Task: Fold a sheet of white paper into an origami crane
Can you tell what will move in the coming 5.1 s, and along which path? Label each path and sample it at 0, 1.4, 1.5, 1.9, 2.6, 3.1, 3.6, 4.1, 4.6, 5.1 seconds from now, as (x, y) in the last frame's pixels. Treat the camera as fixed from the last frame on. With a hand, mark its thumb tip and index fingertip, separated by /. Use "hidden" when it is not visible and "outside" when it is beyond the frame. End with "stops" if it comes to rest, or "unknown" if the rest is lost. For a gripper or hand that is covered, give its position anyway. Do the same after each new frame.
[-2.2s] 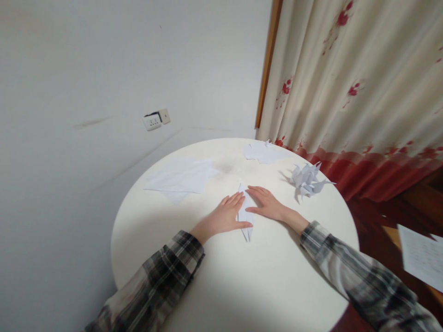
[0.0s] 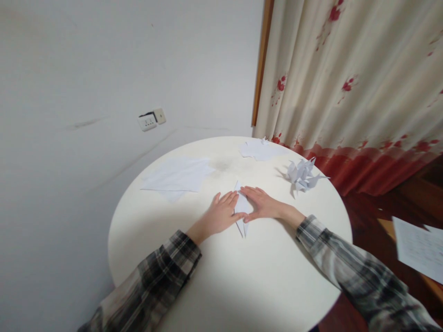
left hand: (245, 214)/(241, 196) (232, 207)/(240, 212) (232, 205)/(241, 209) (233, 205)/(243, 199) (243, 226)/(245, 199) (244, 217)/(246, 200) (243, 217)/(245, 201) (242, 207)/(246, 202) (237, 201)/(239, 202) (236, 199)/(238, 201)
right hand: (245, 223)/(239, 191) (247, 204)/(240, 201) (247, 203)/(241, 202) (251, 200)/(243, 196) (252, 199)/(244, 196) (251, 199)/(244, 196) (251, 199)/(244, 196) (251, 199)/(244, 196) (253, 202)/(244, 198) (247, 204)/(245, 201)

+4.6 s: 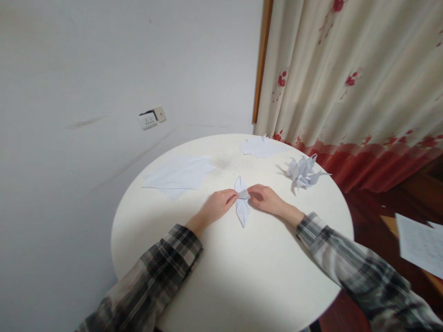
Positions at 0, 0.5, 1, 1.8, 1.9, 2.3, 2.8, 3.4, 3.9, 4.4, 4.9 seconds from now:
right hand: (253, 199)/(244, 195) (247, 201)/(245, 198) (247, 198)/(248, 201) (248, 202)/(246, 199) (247, 202)/(246, 199) (248, 200)/(249, 200) (248, 200)/(249, 201) (249, 204)/(247, 204) (250, 203)/(247, 204) (250, 204)/(244, 205) (250, 201)/(243, 199)

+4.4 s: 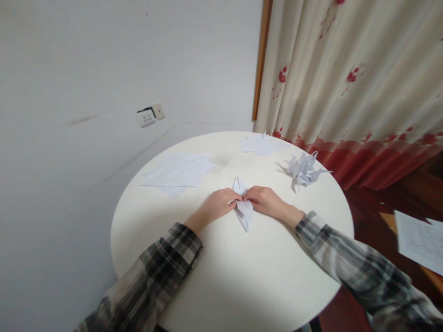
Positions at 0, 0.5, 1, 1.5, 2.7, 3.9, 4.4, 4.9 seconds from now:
left hand: (236, 202)/(242, 204) (235, 200)/(242, 202) (236, 200)/(242, 202) (233, 199)/(240, 201) (238, 197)/(239, 192) (237, 196)/(237, 190) stops
right hand: (249, 202)/(243, 204) (250, 200)/(243, 197) (250, 200)/(242, 199) (250, 200)/(242, 198) (245, 195)/(247, 196) (247, 194)/(242, 191) (245, 197)/(242, 191) (245, 197)/(244, 182)

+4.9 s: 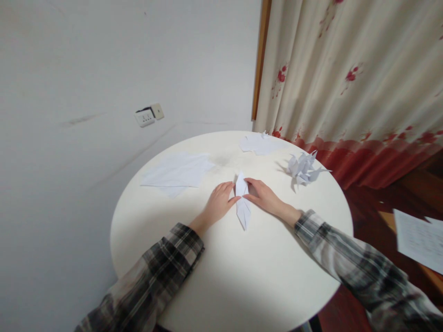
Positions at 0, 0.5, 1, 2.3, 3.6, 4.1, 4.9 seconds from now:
left hand: (240, 197)/(237, 186) (241, 199)/(233, 178) (242, 196)/(240, 190) (243, 194)/(243, 197) stops
right hand: (245, 196)/(244, 181) (246, 199)/(243, 180) (245, 194)/(245, 192) (245, 195)/(251, 198) stops

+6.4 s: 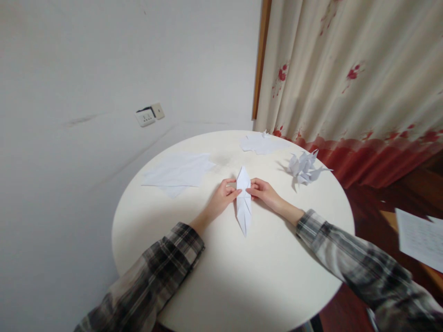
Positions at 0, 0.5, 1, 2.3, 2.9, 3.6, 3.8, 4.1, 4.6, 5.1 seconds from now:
folded white origami paper: (244, 198) (248, 179) (253, 179) (221, 172) (237, 177) (239, 192) (241, 193) (243, 192) (243, 190) (242, 187)
left hand: (242, 191)/(237, 184) (241, 190)/(240, 190) (237, 188)/(231, 180) (227, 179)/(226, 186) (231, 184)/(231, 181) (234, 191)/(236, 184) (235, 193)/(239, 185) (237, 193)/(241, 188) (237, 192)/(240, 190) (235, 191)/(238, 190)
right hand: (247, 190)/(248, 188) (255, 181)/(256, 180) (261, 182)/(261, 176) (250, 192)/(245, 183) (251, 193)/(249, 170) (251, 193)/(246, 182) (252, 187)/(248, 184) (250, 189)/(250, 185) (250, 189)/(249, 185) (249, 193)/(247, 186)

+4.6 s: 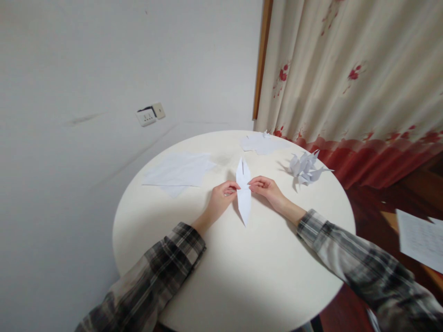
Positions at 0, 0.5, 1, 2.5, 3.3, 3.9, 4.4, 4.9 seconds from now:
folded white origami paper: (244, 190) (243, 187) (243, 187) (245, 183) (245, 178) (240, 174) stops
left hand: (238, 192)/(241, 190) (236, 191)/(239, 190) (238, 191)/(240, 190) (244, 190)/(238, 192) (246, 188)/(242, 203) (242, 186)/(237, 200) (243, 187)/(238, 201) (244, 191)/(241, 202)
right hand: (251, 188)/(250, 185) (250, 192)/(248, 186) (250, 190)/(249, 190) (248, 188)/(254, 189) (248, 183)/(254, 186) (248, 183)/(247, 189) (245, 185)/(251, 196) (245, 188)/(252, 198)

